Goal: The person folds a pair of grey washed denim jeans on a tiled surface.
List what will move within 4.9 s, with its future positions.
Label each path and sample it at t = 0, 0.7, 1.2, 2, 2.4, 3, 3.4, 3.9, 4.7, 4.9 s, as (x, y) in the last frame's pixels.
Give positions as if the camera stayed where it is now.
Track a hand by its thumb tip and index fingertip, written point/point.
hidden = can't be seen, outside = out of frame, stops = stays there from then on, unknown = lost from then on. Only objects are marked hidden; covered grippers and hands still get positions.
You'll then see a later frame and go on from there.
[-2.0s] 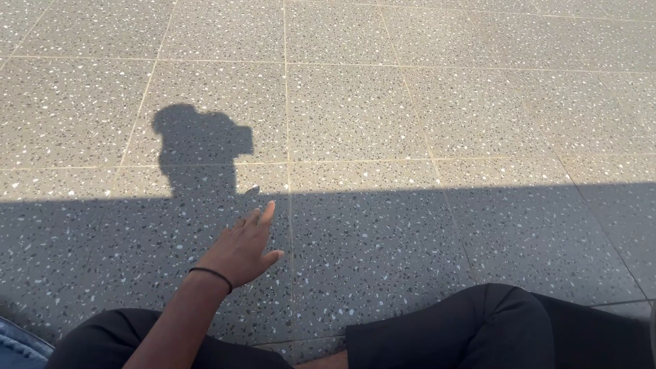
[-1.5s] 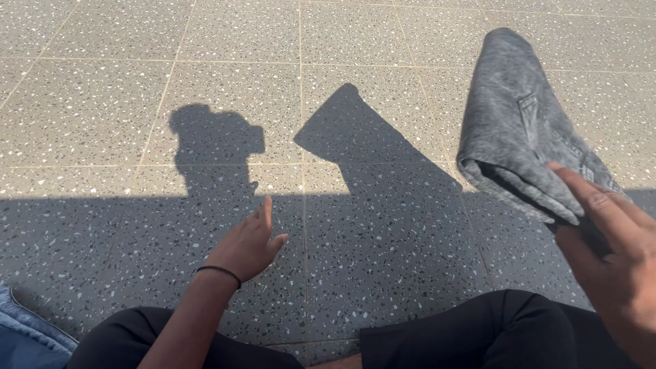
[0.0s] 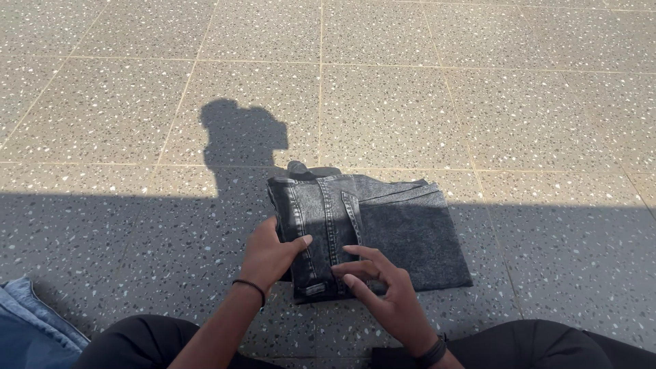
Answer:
grey washed denim jeans: (367, 236) (285, 238) (285, 238) (287, 238) (286, 238) (288, 236) (302, 228) (337, 238) stops
left hand: (309, 236)/(290, 225) (203, 247)/(185, 218) (215, 252)/(197, 224) (219, 246)/(199, 225) (219, 245)/(199, 226) (219, 243)/(200, 225) (220, 244)/(198, 226) (220, 244)/(196, 229) (290, 275)/(264, 204) (290, 275)/(263, 203)
right hand: (347, 284)/(344, 252) (334, 293)/(345, 255) (339, 284)/(342, 258) (342, 267)/(345, 249) (323, 291)/(320, 259) (337, 282)/(329, 260) (480, 217)/(478, 215) (442, 234)/(475, 208) (409, 220)/(439, 198) (417, 219)/(450, 196)

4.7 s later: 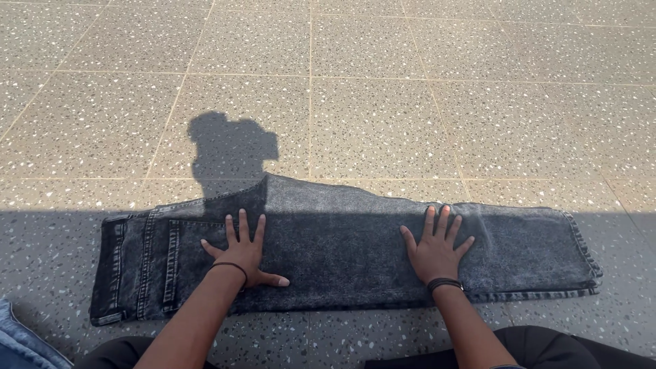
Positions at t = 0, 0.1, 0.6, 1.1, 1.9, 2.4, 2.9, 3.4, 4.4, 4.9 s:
grey washed denim jeans: (333, 251) (333, 251) (333, 251) (334, 252) (301, 211) (311, 209) stops
left hand: (287, 288)/(261, 217) (288, 288)/(260, 216) (263, 276)/(252, 218) (140, 320)/(147, 278) (146, 101)/(132, 79) (283, 258)/(265, 208) (256, 216)/(217, 204) (287, 221)/(256, 202) (343, 239)/(329, 210) (352, 239)/(343, 209)
right hand: (406, 231)/(435, 208) (414, 230)/(446, 206) (464, 260)/(481, 215) (536, 299)/(531, 276) (494, 124)/(535, 99) (283, 242)/(305, 213) (421, 230)/(453, 211) (405, 226)/(439, 205) (406, 238)/(441, 212) (440, 264)/(452, 219)

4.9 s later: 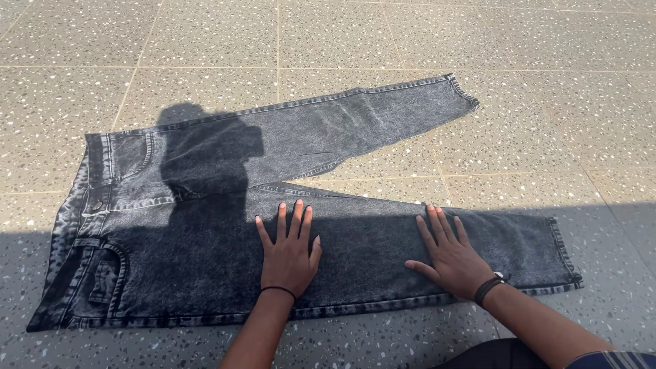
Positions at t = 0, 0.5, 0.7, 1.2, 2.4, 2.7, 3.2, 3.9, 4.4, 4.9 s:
left hand: (317, 239)/(307, 208) (324, 243)/(311, 211) (418, 290)/(401, 249) (435, 259)/(419, 219) (398, 248)/(382, 210) (389, 251)/(372, 214) (215, 241)/(188, 219) (313, 230)/(294, 202) (196, 229)/(179, 204) (160, 215)/(112, 209)
right hand: (409, 262)/(421, 215) (491, 254)/(523, 223) (437, 277)/(445, 224) (480, 249)/(517, 225) (419, 279)/(424, 223) (485, 242)/(512, 215) (492, 245)/(519, 222) (492, 248)/(520, 226) (498, 247)/(526, 225) (500, 246)/(529, 223)

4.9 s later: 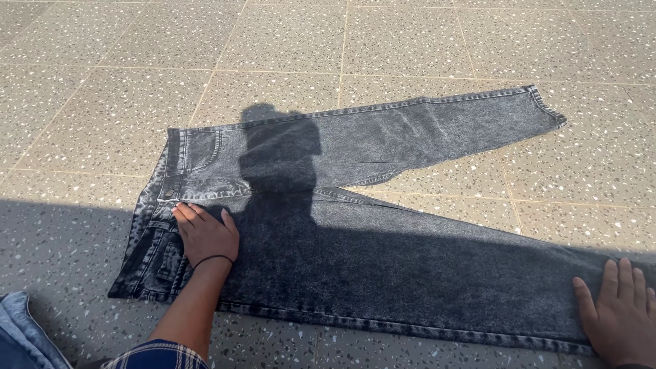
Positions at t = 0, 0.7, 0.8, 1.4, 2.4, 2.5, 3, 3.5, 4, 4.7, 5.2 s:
left hand: (225, 212)/(187, 203) (300, 236)/(285, 208) (303, 238)/(290, 208) (312, 237)/(292, 209) (358, 235)/(346, 207) (364, 240)/(352, 209) (393, 253)/(387, 220) (339, 225)/(319, 198) (322, 225)/(311, 197) (347, 237)/(318, 211) (265, 227)/(221, 217)
right hand: (577, 283)/(615, 261) (286, 254)/(309, 218) (282, 250)/(306, 217) (403, 254)/(424, 225) (402, 254)/(424, 226) (401, 254)/(424, 226) (402, 254)/(424, 225) (402, 254)/(425, 226) (308, 246)/(331, 217) (438, 255)/(474, 233) (437, 256)/(473, 236)

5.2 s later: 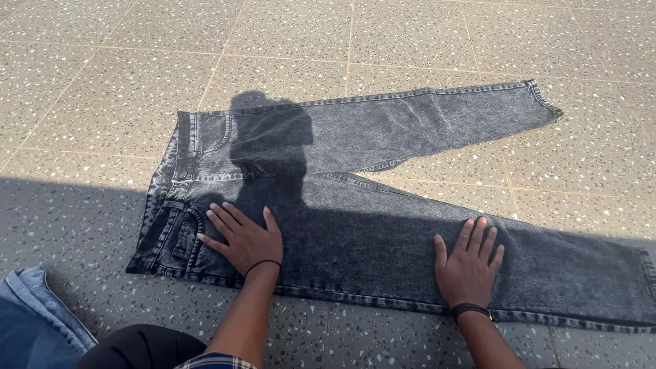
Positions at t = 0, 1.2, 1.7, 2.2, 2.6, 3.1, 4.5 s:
grey washed denim jeans: (338, 202) (338, 202) (338, 202) (338, 202) (321, 206) (369, 201) (347, 252)
left hand: (270, 211)/(228, 202) (245, 222)/(204, 210) (240, 221)/(198, 210) (257, 187)/(239, 168) (300, 149)/(293, 121) (322, 220)/(335, 205) (218, 254)/(205, 240)
right hand: (438, 240)/(473, 221) (492, 279)/(498, 232) (568, 277)/(582, 238) (575, 288)/(597, 257) (576, 289)/(577, 270) (567, 277)/(586, 250) (487, 264)/(516, 256)

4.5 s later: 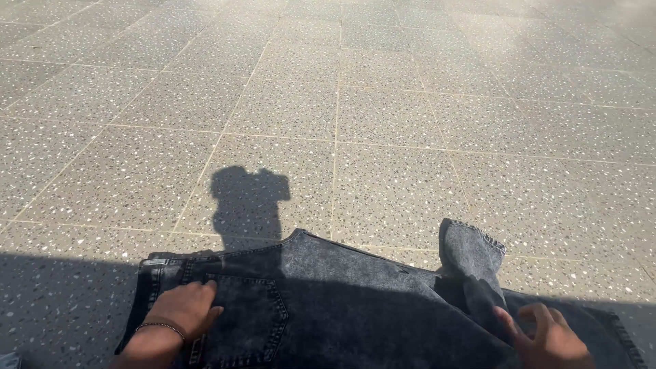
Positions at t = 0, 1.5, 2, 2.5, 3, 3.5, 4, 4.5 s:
grey washed denim jeans: (354, 313) (369, 325) (363, 318) (366, 323) (370, 320) (375, 316) stops
left hand: (219, 319)/(205, 303) (132, 284)/(113, 290) (137, 280)/(120, 286) (157, 269)/(141, 258) (221, 278)/(211, 250) (259, 291)/(251, 247) (286, 323)/(265, 258) outside/(260, 311)
right hand: (495, 322)/(523, 313) (647, 342)/outside unknown

